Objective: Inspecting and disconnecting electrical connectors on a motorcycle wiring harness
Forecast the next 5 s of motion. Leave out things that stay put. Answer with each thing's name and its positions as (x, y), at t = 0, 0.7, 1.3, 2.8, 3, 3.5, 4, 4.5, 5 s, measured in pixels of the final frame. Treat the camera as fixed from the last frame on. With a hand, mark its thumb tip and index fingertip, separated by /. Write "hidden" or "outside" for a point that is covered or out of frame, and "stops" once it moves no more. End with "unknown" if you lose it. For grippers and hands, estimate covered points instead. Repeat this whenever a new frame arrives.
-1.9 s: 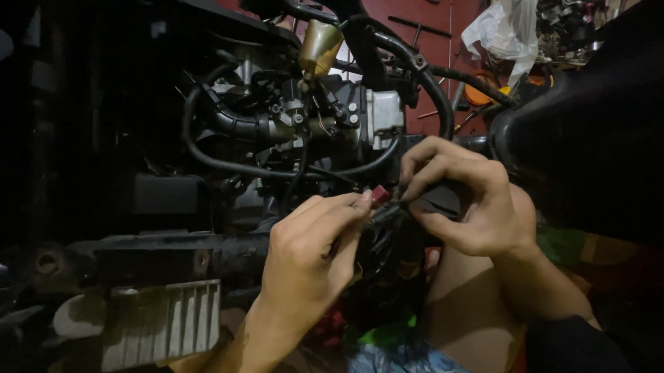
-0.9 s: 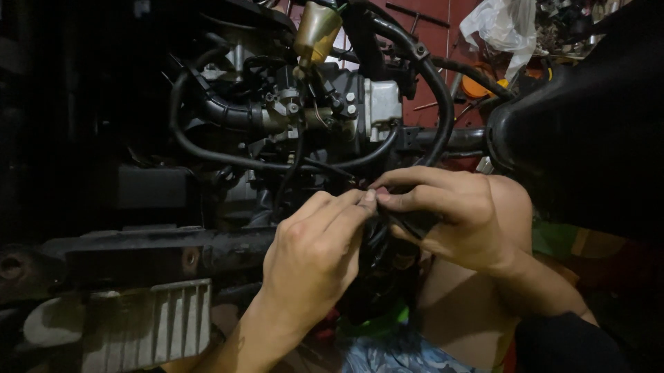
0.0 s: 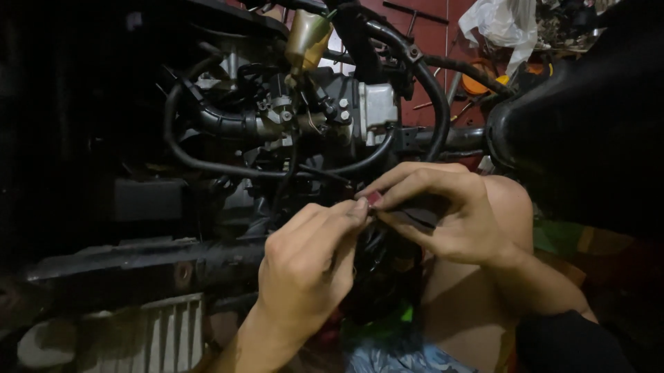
folded dark sandpaper: (417, 216) (408, 221) (415, 212) (411, 214) (402, 221) (393, 221) (391, 221) (391, 218) (389, 227)
left hand: (354, 230)/(364, 212) (353, 231)/(364, 208) (352, 231)/(360, 209) (362, 226)/(368, 177) (360, 230)/(370, 182) (349, 217)/(352, 174) (343, 221)/(339, 177) (345, 230)/(342, 177) (348, 225)/(348, 188)
right hand: (381, 225)/(381, 211) (384, 229)/(400, 218) (392, 215)/(409, 207) (385, 231)/(389, 191) (383, 237)/(371, 194) (375, 234)/(371, 190) (369, 226)/(368, 186) (372, 226)/(368, 188) (370, 240)/(384, 222)

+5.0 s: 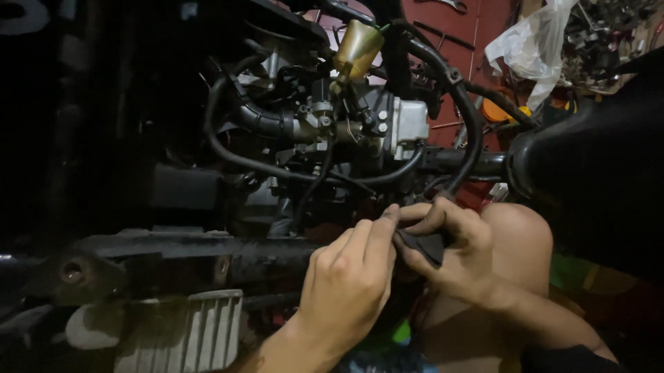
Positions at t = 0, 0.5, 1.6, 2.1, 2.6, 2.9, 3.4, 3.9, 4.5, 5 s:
folded dark sandpaper: (423, 246) (424, 239) (442, 241) (427, 250) (426, 245) (433, 226) (431, 241) (429, 237) (450, 241) (458, 238)
left hand: (387, 240)/(394, 203) (392, 240)/(394, 202) (404, 250)/(413, 207) (394, 242)/(399, 203) (394, 240)/(399, 203) (397, 248)/(405, 206) (394, 251)/(401, 209) (397, 240)/(403, 211) (401, 251)/(411, 211) (406, 245)/(412, 213)
right hand: (402, 256)/(419, 239) (400, 230)/(422, 227) (415, 254)/(433, 238) (405, 263)/(421, 242) (401, 252)/(429, 243) (418, 221)/(441, 212) (408, 254)/(415, 233) (409, 248)/(427, 240) (426, 252)/(437, 242) (431, 247)/(439, 231)

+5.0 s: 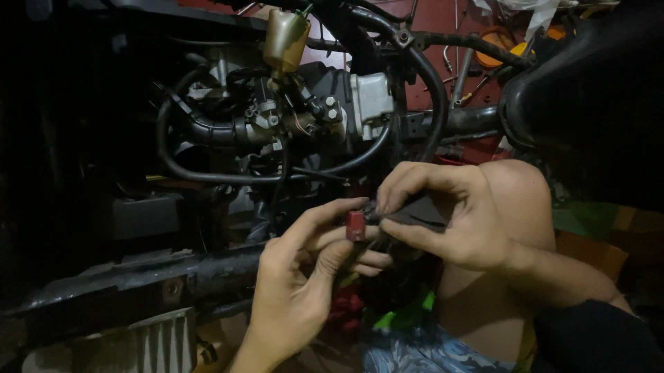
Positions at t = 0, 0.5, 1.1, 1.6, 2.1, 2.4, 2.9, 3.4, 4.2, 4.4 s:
red electrical connector: (356, 226) (365, 228) (365, 232) (349, 226) (355, 235) (363, 236) (370, 240) (369, 238) (359, 240) (356, 239)
folded dark sandpaper: (415, 217) (406, 234) (403, 240) (404, 229) (398, 242) (399, 237) (403, 239) (406, 243) (400, 254) (403, 248)
left hand: (353, 238)/(359, 202) (362, 244)/(367, 210) (358, 250)/(360, 218) (351, 241)/(351, 215) (350, 248)/(349, 227) (355, 253)/(356, 232) (350, 255)/(356, 233) (348, 266)/(362, 233) (347, 256)/(358, 233) (350, 246)/(354, 228)
right hand: (391, 231)/(392, 214) (388, 252)/(394, 223) (390, 258)/(405, 238) (383, 245)/(391, 225) (383, 261)/(383, 242) (381, 256)/(379, 244) (383, 258)/(393, 245) (383, 255)/(403, 246) (383, 265)/(402, 255) (383, 264)/(395, 250)

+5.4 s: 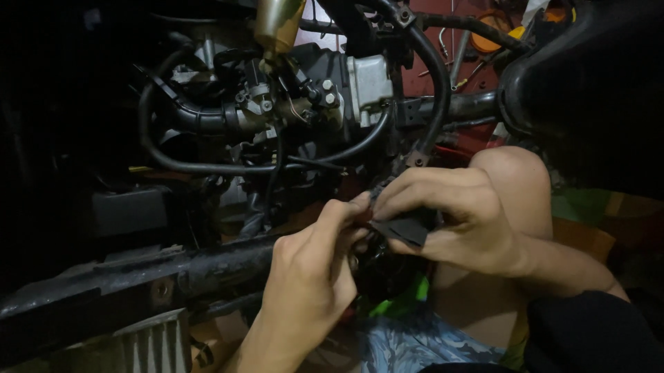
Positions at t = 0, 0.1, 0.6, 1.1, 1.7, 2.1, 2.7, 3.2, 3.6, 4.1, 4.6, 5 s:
red electrical connector: (363, 218) (362, 219) (341, 210) (345, 222) (354, 224) (361, 223) (356, 220) (355, 219) (339, 236) (352, 260) (343, 252) (346, 241)
folded dark sandpaper: (403, 229) (400, 232) (409, 192) (402, 223) (408, 216) (400, 229) (397, 234) (404, 205) (415, 188) (416, 193) (414, 224) (402, 243)
left hand: (350, 246)/(361, 203) (348, 250)/(362, 205) (353, 232)/(344, 200) (335, 215)/(360, 200) (350, 219)/(361, 208) (356, 222)/(369, 212) (351, 223)/(368, 208) (349, 220)/(361, 206) (329, 225)/(341, 217) (350, 281)/(359, 244) (341, 244)/(337, 236) (340, 246)/(342, 232)
right hand: (387, 247)/(384, 217) (387, 249)/(383, 220) (384, 205)/(388, 184) (388, 243)/(393, 209) (389, 236)/(391, 221) (380, 246)/(382, 232) (372, 242)/(382, 227) (377, 218)/(387, 200) (386, 196)/(399, 178) (391, 203)/(405, 186) (392, 241)/(405, 214) (380, 259)/(386, 241)

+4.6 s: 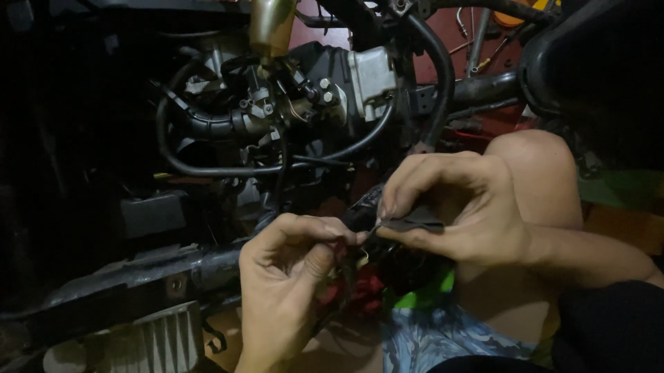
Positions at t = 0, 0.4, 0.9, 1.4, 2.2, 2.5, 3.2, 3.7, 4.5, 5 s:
red electrical connector: (338, 252) (345, 240) (345, 238) (357, 234) (353, 223) (348, 227) (335, 215) (325, 223) (322, 212) (320, 204)
folded dark sandpaper: (413, 222) (400, 241) (394, 218) (389, 235) (387, 233) (387, 236) (395, 199) (392, 211) (391, 182) (390, 164)
left hand: (336, 244)/(332, 236) (341, 244)/(340, 231) (344, 238)/(342, 226) (355, 236)/(362, 221) (357, 230)/(355, 224) (347, 235)/(323, 209) (333, 227)/(305, 205) (327, 236)/(291, 211) (374, 238)/(360, 219) (319, 228)/(339, 222)
right hand: (392, 239)/(401, 212) (379, 258)/(382, 240) (381, 243)/(371, 222) (381, 248)/(383, 229) (372, 242)/(380, 225) (374, 247)/(383, 229) (380, 206)/(397, 191) (380, 222)/(391, 204) (376, 231)/(361, 222) (386, 161)/(371, 157)

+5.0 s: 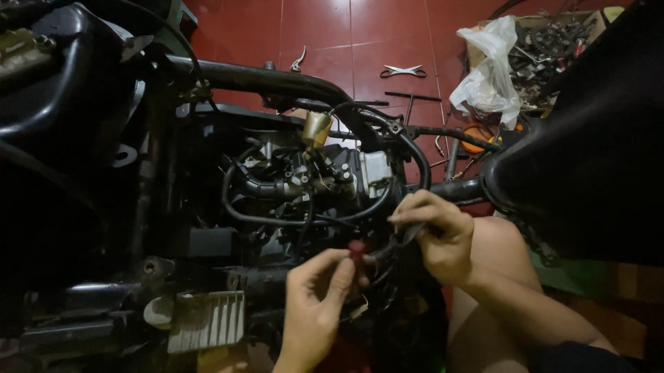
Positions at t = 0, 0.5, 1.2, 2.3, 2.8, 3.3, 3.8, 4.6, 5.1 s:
red electrical connector: (357, 251) (379, 246) (386, 243) (383, 244) (382, 237) (385, 239) (377, 243) (372, 245) (369, 246)
folded dark sandpaper: (409, 231) (407, 251) (410, 244) (405, 259) (405, 257) (407, 246) (400, 253) (407, 238) (413, 246)
left hand: (354, 267)/(368, 267) (368, 258)/(362, 240) (375, 255)/(374, 238) (379, 260)/(374, 241) (377, 255)/(375, 234) (380, 263)/(378, 228) (371, 263)/(373, 238) (382, 264)/(381, 248) (368, 259)/(362, 238)
right hand: (405, 230)/(396, 223) (406, 248)/(408, 239) (406, 229)/(405, 223) (392, 268)/(405, 258) (388, 257)/(403, 253) (395, 251)/(405, 245) (384, 262)/(396, 254) (394, 242)/(407, 234) (402, 257)/(404, 243)

